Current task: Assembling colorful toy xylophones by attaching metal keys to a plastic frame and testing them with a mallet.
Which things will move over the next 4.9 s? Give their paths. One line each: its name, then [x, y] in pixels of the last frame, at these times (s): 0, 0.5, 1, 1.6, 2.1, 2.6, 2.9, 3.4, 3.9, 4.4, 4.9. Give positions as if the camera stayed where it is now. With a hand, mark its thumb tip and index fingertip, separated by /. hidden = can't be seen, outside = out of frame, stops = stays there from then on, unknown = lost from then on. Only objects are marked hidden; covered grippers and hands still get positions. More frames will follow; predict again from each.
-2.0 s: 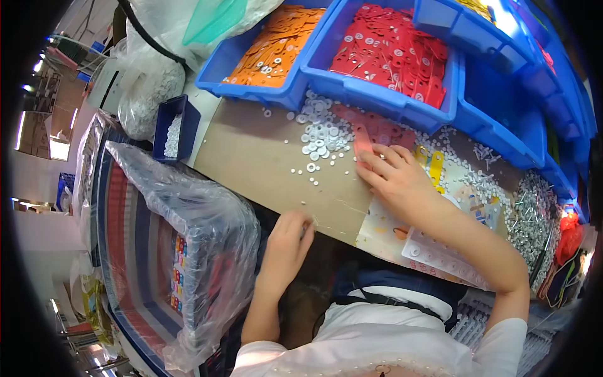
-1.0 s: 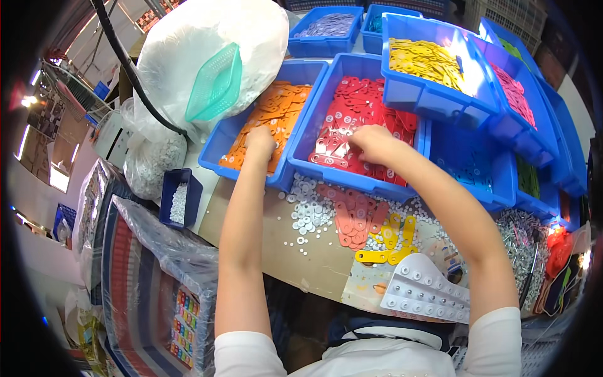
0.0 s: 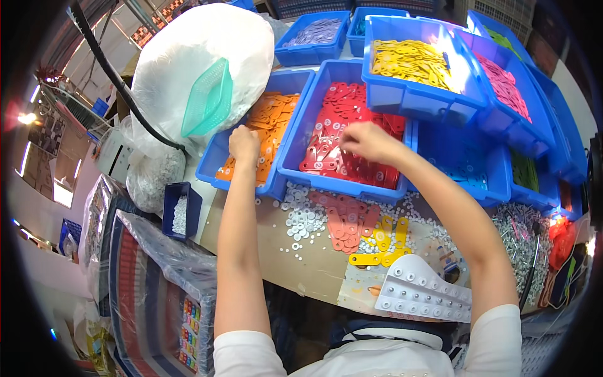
orange key number 1: hidden [264, 123] [381, 283] [391, 292] [390, 287] [388, 288] [393, 293] [398, 282] stops
red key number 2: [341, 149] [441, 248] [417, 296] [418, 299] [404, 294] [403, 291] [405, 296] stops
blue key number 3: hidden hidden hidden hidden hidden hidden hidden hidden hidden [436, 213] [427, 234]
left hand: [249, 131]/[247, 134] [245, 146]/[247, 135] [355, 294]/[364, 288] [374, 278]/[383, 274] [380, 282]/[398, 271] [377, 310]/[394, 272] [382, 312]/[401, 273] [460, 174]/[452, 165] [444, 158]/[441, 151] [416, 214]/[423, 194] [402, 239]/[409, 230]
right hand: [344, 149]/[344, 145] [457, 252]/[456, 246] [412, 324]/[411, 317] [420, 283]/[417, 274] [404, 288]/[407, 275] [390, 315]/[408, 276] [391, 320]/[407, 282] [528, 181]/[529, 174] [517, 179]/[518, 171] [525, 180]/[526, 177] [521, 175]/[523, 172]

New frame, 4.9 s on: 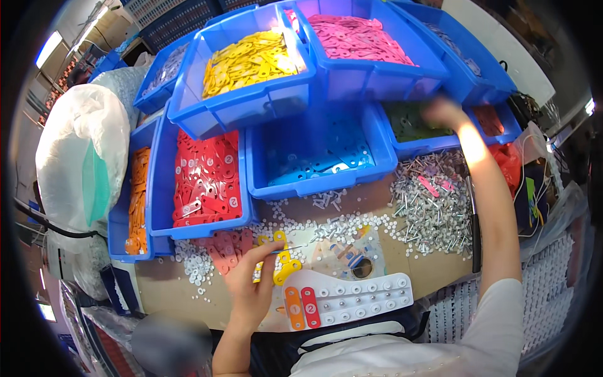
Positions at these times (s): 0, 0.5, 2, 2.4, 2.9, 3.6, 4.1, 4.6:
blue key number 3: [287, 248] [308, 289] [327, 304] [323, 298] stops
green key number 4: hidden [403, 217] [351, 299] [350, 297] stops
yellow key number 6: [255, 284] [255, 284] [255, 284] [255, 284] [318, 280] [390, 290] [373, 293] [375, 293]
left hand: [272, 256]/[275, 246] [301, 308]/[310, 297] [332, 322]/[328, 295] [257, 293]/[252, 277] [237, 260]/[233, 252] [335, 306]/[352, 293] [348, 316]/[354, 302] [360, 318]/[357, 297]
right hand: [422, 117]/[424, 113] [422, 213]/[418, 200] [353, 323]/[358, 305] [312, 300]/[285, 293] [335, 282]/[329, 268] [394, 301]/[396, 284] [366, 316]/[372, 300] [389, 287]/[391, 274]

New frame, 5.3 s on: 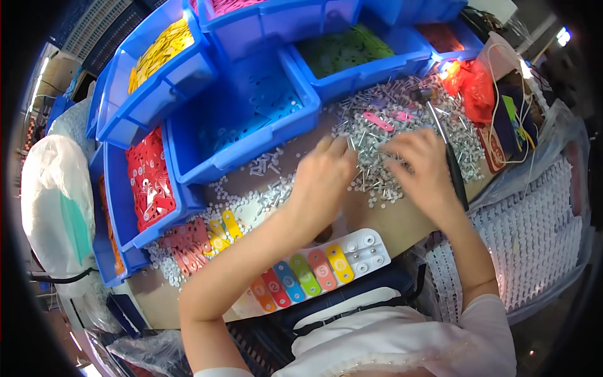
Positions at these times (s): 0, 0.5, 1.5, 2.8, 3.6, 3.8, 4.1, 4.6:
pink key number 7: [379, 122] [375, 120] [354, 250] stops
lavender key: [379, 103] [387, 103] [368, 248] [378, 244] [369, 247] stops
left hand: [348, 164]/[350, 159] [365, 135]/[373, 126] [356, 279]/[362, 265] [341, 292]/[319, 242] [269, 196]/[271, 164] [263, 206]/[272, 180] [260, 198]/[269, 178] [265, 186]/[271, 177]
right hand: [392, 163]/[386, 148] [388, 104]/[384, 98] [388, 260]/[382, 252] [377, 268]/[370, 222] [308, 173]/[291, 159] [313, 183]/[293, 172] [311, 179]/[286, 169] [295, 169]/[284, 165]

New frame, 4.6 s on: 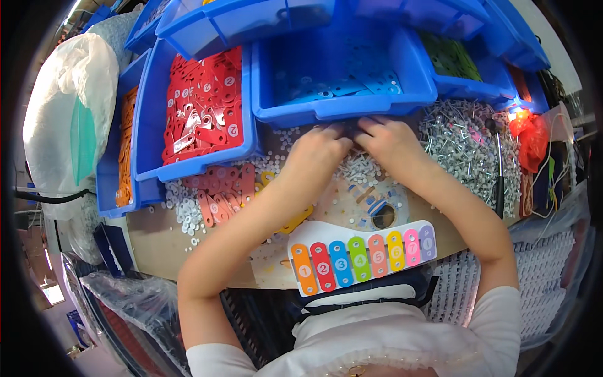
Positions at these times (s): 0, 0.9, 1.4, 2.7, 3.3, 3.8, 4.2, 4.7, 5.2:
white plastic pin: hidden hidden hidden hidden hidden [360, 185] [353, 240] [355, 238] [357, 244]
left hand: [333, 153]/[343, 146] [298, 253]/[300, 244] [296, 256]/[301, 241] [313, 299]/[306, 274] [294, 250]/[291, 223] [321, 199]/[322, 192] [327, 250]/[328, 242] [335, 241]/[335, 205] [319, 138]/[323, 135]
right hand: [368, 146]/[358, 138] [331, 250]/[326, 243] [335, 253]/[326, 241] [346, 297]/[333, 288] [359, 230]/[352, 222] [368, 194]/[366, 186] [363, 241]/[364, 236] [366, 252]/[362, 245] [347, 133]/[351, 132]

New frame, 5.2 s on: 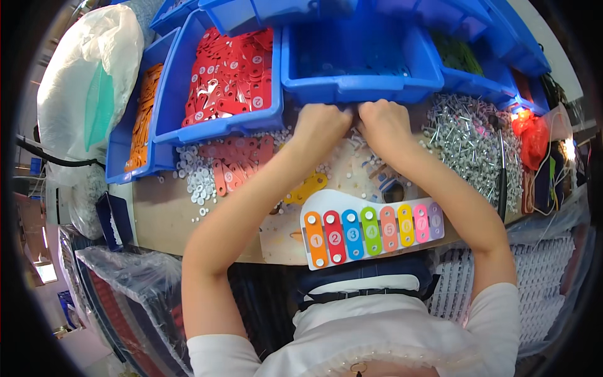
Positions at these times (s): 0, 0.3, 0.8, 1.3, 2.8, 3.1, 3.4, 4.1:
white plastic pin: hidden [376, 129] [376, 247] stops
white plastic pin: hidden hidden hidden hidden [409, 200] [405, 203] [404, 207] [404, 213]
left hand: [334, 122]/[338, 119] [322, 133]/[328, 128] [344, 258]/[357, 244] [347, 272]/[359, 254] [381, 219]/[382, 210] [379, 215]/[377, 206] [379, 217]/[377, 207] [382, 137]/[383, 131]
right hand: [360, 118]/[364, 118] [381, 137]/[385, 132] [381, 254]/[385, 249] [379, 269]/[379, 258] [418, 205]/[415, 194] [410, 212]/[411, 204] [407, 218]/[407, 209] [392, 139]/[395, 133]

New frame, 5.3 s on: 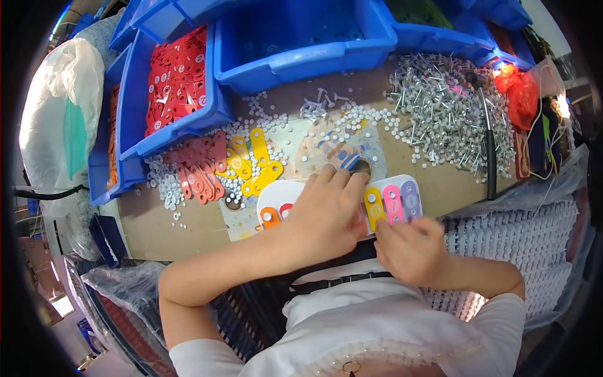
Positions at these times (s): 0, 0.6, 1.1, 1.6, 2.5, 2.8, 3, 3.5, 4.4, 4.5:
white plastic pin: hidden hidden [417, 151] [408, 179] stops
white plastic pin: hidden hidden hidden hidden hidden hidden [360, 107] [419, 207] [414, 212] [414, 212]
left hand: [358, 224]/[362, 175] [321, 111]/[326, 106] [381, 190]/[380, 183] [376, 191]/[373, 185] [300, 127]/[304, 119] [286, 114]/[289, 106] [328, 166]/[336, 155] [383, 230]/[415, 198] [272, 191]/[274, 168] [264, 195]/[262, 179]
right hand: [387, 239]/[386, 237] [360, 110]/[356, 102] [420, 154]/[413, 145] [409, 191]/[409, 180] [326, 111]/[323, 104] [331, 113]/[329, 104] [365, 116]/[364, 104] [417, 209]/[422, 202] [476, 105]/[482, 99] [480, 102]/[484, 99]

